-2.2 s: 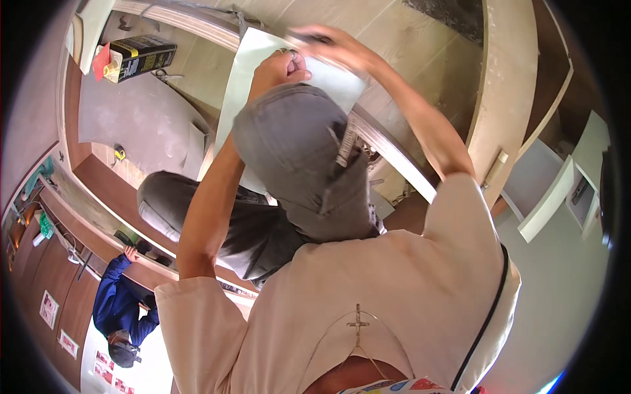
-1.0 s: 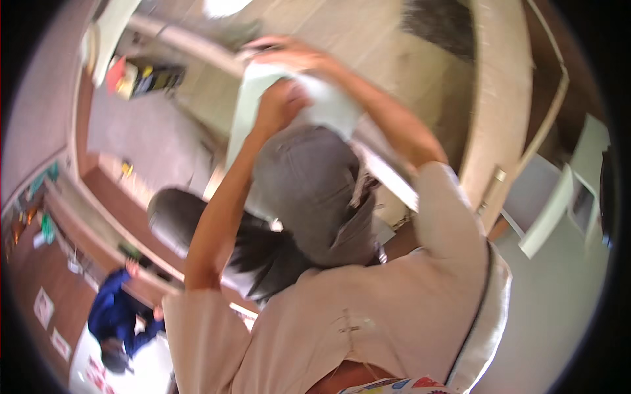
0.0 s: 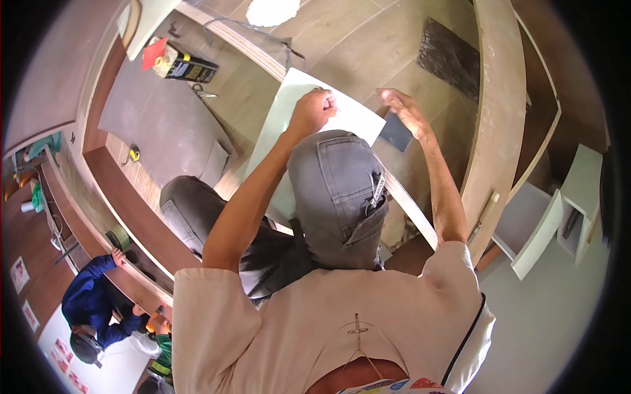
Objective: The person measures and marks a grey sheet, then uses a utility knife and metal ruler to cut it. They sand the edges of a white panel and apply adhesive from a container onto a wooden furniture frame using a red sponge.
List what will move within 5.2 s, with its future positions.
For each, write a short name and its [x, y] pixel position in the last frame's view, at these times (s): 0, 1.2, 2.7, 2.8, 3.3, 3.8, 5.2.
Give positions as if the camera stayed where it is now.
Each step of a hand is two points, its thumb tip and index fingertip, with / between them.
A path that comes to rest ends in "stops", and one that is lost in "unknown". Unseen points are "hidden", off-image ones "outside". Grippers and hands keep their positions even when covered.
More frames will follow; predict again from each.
laminate sheet, white with grey back: [296, 128] [35, 161] hidden hidden hidden [15, 208] [116, 102]
left hand: [340, 112]/[334, 106] [52, 180]/[65, 162] unknown
right hand: [379, 103]/[379, 100] [59, 149]/[53, 117] [61, 164]/[93, 100] [57, 232]/[50, 175] [178, 140]/[200, 114] [107, 169]/[118, 168] [169, 59]/[189, 54]

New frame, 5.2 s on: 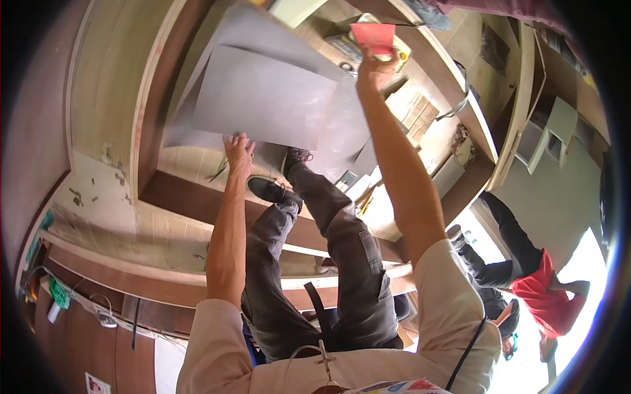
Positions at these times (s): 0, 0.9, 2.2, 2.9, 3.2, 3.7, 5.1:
laminate sheet, white with grey back: [264, 98] [326, 93] stops
red square spreader: [374, 38] [387, 81] hidden hidden hidden hidden hidden
black and gold adhesive can: [367, 49] [378, 42] hidden hidden hidden hidden hidden
left hand: [246, 132]/[232, 130] [356, 55]/[362, 34] unknown
right hand: [364, 46]/[396, 50] [382, 100]/[383, 102] outside unknown

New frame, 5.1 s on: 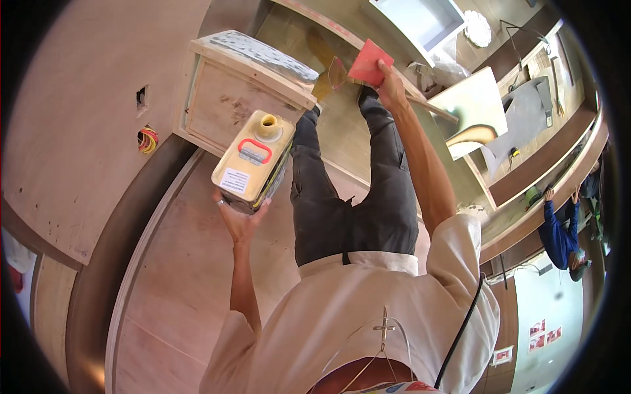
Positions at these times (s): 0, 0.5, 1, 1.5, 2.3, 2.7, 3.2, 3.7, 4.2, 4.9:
red square spreader: [371, 63] [369, 73] [365, 70] [305, 122] [275, 75] [267, 74] [267, 76] [269, 76] [296, 82] [335, 120]
black and gold adhesive can: [253, 160] [240, 165] [239, 153] [234, 149] [216, 131] [213, 126] [211, 123] [213, 122] [238, 139] [289, 210]
left hand: [266, 200]/[224, 181] [251, 205]/[212, 185] [251, 196]/[211, 174] [246, 194]/[207, 175] [218, 171]/[182, 142] [210, 164]/[178, 131] [209, 160]/[177, 127] [209, 162]/[177, 129] [247, 184]/[204, 160] [332, 208]/[305, 192]
right hand: [379, 60]/[374, 58] [378, 70]/[375, 66] [371, 65]/[367, 62] [307, 114]/[301, 106] [278, 65]/[270, 61] [266, 65]/[258, 60] [266, 66]/[258, 63] [266, 66]/[260, 64] [297, 69]/[284, 67] [333, 106]/[321, 106]

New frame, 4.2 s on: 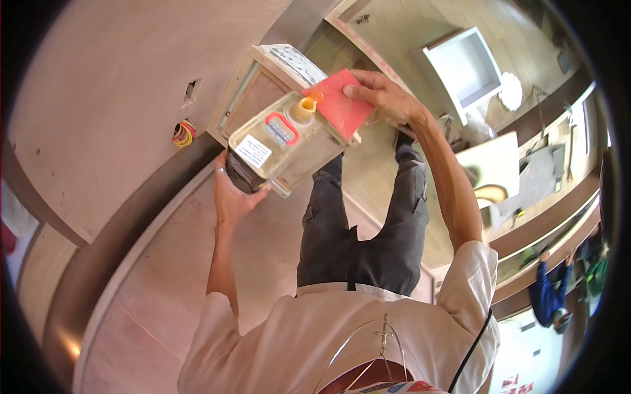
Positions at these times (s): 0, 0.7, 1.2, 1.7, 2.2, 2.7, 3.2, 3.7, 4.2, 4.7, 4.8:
red square spreader: [340, 102] [367, 146] [378, 178] [372, 69] [340, 75] [333, 75] [323, 63] [217, 86] [232, 116] [226, 123] [221, 133]
black and gold adhesive can: [275, 140] [309, 217] [311, 209] [312, 173] [331, 175] [341, 154] hidden hidden hidden hidden hidden
straw broom with wooden handle: [406, 131] [406, 131] [406, 131] [406, 131] [406, 131] [406, 131] [406, 131] [384, 95] [385, 106] outside [337, 6]
left hand: [268, 184]/[233, 151] [340, 227]/[318, 206] [340, 216]/[310, 196] [337, 172]/[315, 175] [349, 187]/[338, 182] [352, 218]/[342, 214] [346, 115]/[344, 102] [236, 97]/[243, 94] [250, 130]/[258, 127] [246, 138]/[252, 132] [243, 147]/[251, 142]
right hand: [345, 91]/[332, 85] [369, 132]/[356, 130] [373, 172]/[366, 163] [377, 74]/[375, 62] [348, 89]/[337, 76] [345, 76]/[340, 68] [342, 59]/[327, 61] [376, 98]/[377, 89] [402, 124]/[405, 118] [352, 26]/[360, 17] [359, 27]/[368, 20]

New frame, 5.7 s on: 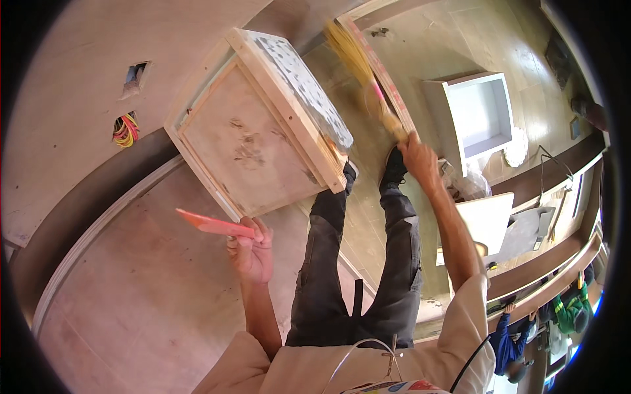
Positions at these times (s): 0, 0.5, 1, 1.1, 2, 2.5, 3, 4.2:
red square spreader: [217, 225] [223, 211] [188, 204] [183, 193] [169, 178] [196, 147] [346, 73] [342, 162]
straw broom with wooden handle: [391, 120] [379, 140] [409, 138] stops
left hand: [240, 240]/[252, 236] [239, 227]/[250, 224] [205, 215]/[211, 210] [200, 212]/[206, 206] [191, 193]/[193, 186] [209, 163]/[215, 159] [329, 117]/[336, 108] [297, 34]/[297, 30]
right hand: [400, 144]/[410, 142] [386, 130]/[387, 125] [296, 31]/[283, 27] [310, 36]/[300, 32] [282, 38]/[272, 41] [328, 43]/[323, 37] [371, 88]/[356, 80] [356, 188]/[356, 170]

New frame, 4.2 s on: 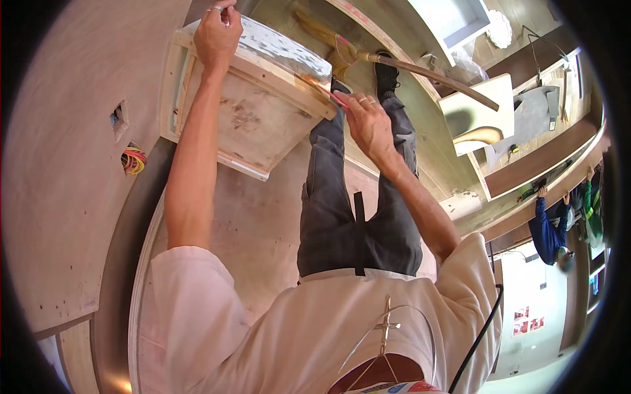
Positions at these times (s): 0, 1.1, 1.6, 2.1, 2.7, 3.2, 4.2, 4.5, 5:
red square spreader: [325, 93] [330, 85] [330, 92] [327, 84] [335, 84] [312, 77] [321, 96] [409, 94] [358, 122]
left hand: [230, 7]/[229, 3] [231, 10]/[233, 4] [229, 13]/[233, 6] [229, 14]/[233, 7] [229, 17]/[234, 10] [230, 15]/[233, 8] [220, 68]/[209, 56] [338, 176]/[324, 174] [346, 148]/[328, 146]
right hand: [347, 109]/[340, 94] [346, 94]/[337, 83] [348, 98]/[336, 89] [345, 90]/[334, 81] [358, 90]/[347, 80] [321, 82]/[316, 74] [338, 97]/[332, 83] [415, 101]/[414, 87] [359, 118]/[362, 121]

